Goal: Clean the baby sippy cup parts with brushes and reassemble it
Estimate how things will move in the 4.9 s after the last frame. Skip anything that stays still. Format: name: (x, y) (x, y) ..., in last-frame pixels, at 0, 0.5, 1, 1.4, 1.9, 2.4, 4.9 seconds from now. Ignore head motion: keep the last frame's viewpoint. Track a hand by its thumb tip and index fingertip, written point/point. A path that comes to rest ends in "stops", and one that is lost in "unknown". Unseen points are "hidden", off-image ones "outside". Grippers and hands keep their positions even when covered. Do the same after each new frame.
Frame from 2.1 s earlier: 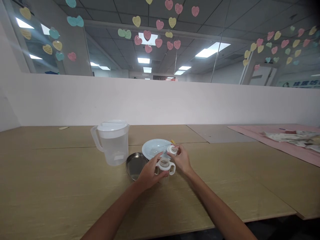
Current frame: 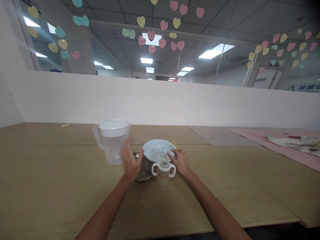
translucent plastic pitcher: (115, 141) (120, 139) (125, 137) (128, 138) (127, 140) (131, 138) (117, 141)
yellow sponge brush with green handle: (176, 146) (176, 146) (176, 146) (176, 146) (176, 146) (176, 146) (181, 151)
right hand: (169, 154)/(170, 151) (173, 152)/(171, 157) (172, 161)/(173, 168) (168, 164)/(171, 170) (168, 163)/(172, 171) (167, 163)/(172, 171) (181, 158)/(182, 151)

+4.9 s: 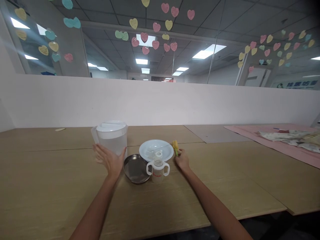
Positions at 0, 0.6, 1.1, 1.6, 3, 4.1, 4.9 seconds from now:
yellow sponge brush with green handle: (177, 151) (175, 149) (175, 149) (181, 144) (163, 152) (167, 144) (166, 149)
clear straw with weighted ball: hidden hidden (149, 154) (144, 156) (145, 151) (134, 158) (134, 168)
left hand: (126, 147)/(98, 144) (152, 162)/(154, 156) (153, 162)/(153, 159) (148, 158)/(146, 155) (146, 152)/(147, 156) (137, 149)/(135, 150) (135, 158)/(134, 161)
right hand: (178, 157)/(179, 150) (177, 157)/(178, 150) (178, 157)/(179, 149) (181, 151)/(184, 148) (172, 152)/(173, 160) (175, 152)/(173, 151) (171, 150)/(171, 150)

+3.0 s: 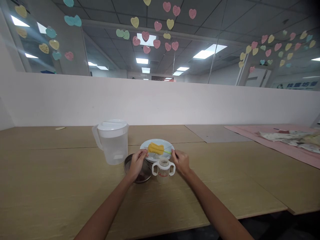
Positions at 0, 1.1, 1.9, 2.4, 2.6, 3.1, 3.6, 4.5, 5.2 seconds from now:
yellow sponge brush with green handle: (164, 151) (167, 143) (167, 148) (165, 150) (162, 151) (162, 148) (161, 148) (161, 149) (167, 146)
clear straw with weighted ball: (146, 150) (135, 157) (135, 167) hidden hidden hidden hidden hidden hidden
left hand: (147, 151)/(148, 155) (138, 148)/(136, 150) (136, 157)/(135, 160) (144, 156)/(145, 152) (147, 158)/(148, 153) (147, 158)/(146, 149) (148, 158)/(147, 147) (144, 154)/(145, 146) (141, 152)/(143, 145)
right hand: (173, 151)/(174, 159) (176, 151)/(173, 150) (172, 149)/(172, 149) (175, 146)/(173, 150) (170, 148)/(169, 151) (170, 148)/(169, 149) unknown

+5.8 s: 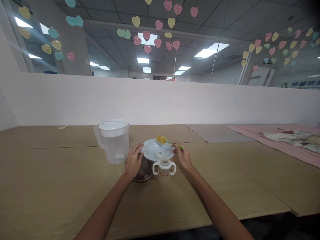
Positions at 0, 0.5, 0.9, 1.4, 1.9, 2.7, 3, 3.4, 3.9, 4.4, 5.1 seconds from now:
yellow sponge brush with green handle: (169, 142) (171, 142) (172, 143) (172, 145) (169, 146) (167, 146) (166, 148) (168, 148) (174, 151) stops
clear dome cap: (146, 149) (146, 150) (146, 150) (147, 149) (147, 149) (151, 148) (152, 150) (149, 149) (137, 156) (139, 158) hidden
left hand: (142, 152)/(144, 145) (143, 152)/(144, 145) (143, 153)/(145, 145) (144, 153)/(145, 145) (145, 152)/(144, 145) (147, 155)/(147, 145) (149, 157)/(150, 147) (146, 154)/(146, 145) (140, 154)/(136, 157) (141, 157)/(138, 156) (149, 157)/(152, 153)
right hand: (175, 146)/(172, 143) (177, 144)/(175, 143) (180, 142)/(178, 142) (177, 145)/(178, 146) (177, 144)/(178, 147) (177, 145)/(177, 146) (177, 144)/(177, 146) (179, 145)/(179, 146) (191, 143)/(186, 149) (183, 144)/(178, 149) (183, 144)/(178, 148)

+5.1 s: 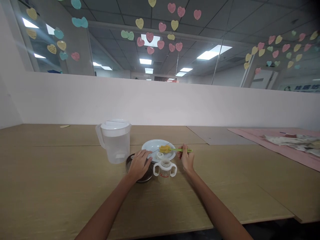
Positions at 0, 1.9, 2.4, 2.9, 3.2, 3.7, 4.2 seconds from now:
clear silicone spout: (151, 156) (151, 149) (148, 150) (147, 149) (147, 156) hidden hidden
left hand: (150, 157)/(153, 153) (149, 155)/(150, 146) (148, 153)/(147, 144) (147, 152)/(146, 145) (144, 154)/(148, 152) (147, 162)/(146, 167) (149, 167)/(148, 172)

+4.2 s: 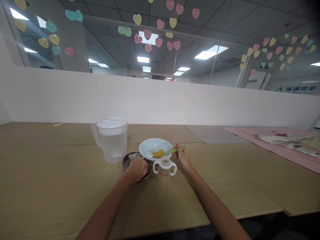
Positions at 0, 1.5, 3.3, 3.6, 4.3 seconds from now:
white screw-on lid ring: hidden hidden (150, 152) (148, 150) (145, 163)
left hand: (147, 166)/(145, 171) (145, 161)/(143, 164) (151, 157)/(149, 148) (146, 155)/(146, 145) (149, 166)/(144, 161)
right hand: (176, 143)/(172, 149) (170, 147)/(168, 151) (180, 142)/(178, 147) unknown

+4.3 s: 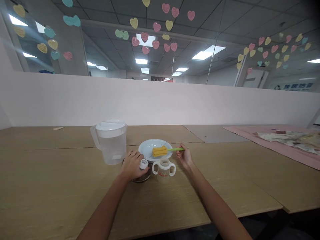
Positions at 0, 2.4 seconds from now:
sippy cup body with white handles: (164, 168) (151, 158)
left hand: (148, 167)/(143, 163) (154, 162)/(151, 151)

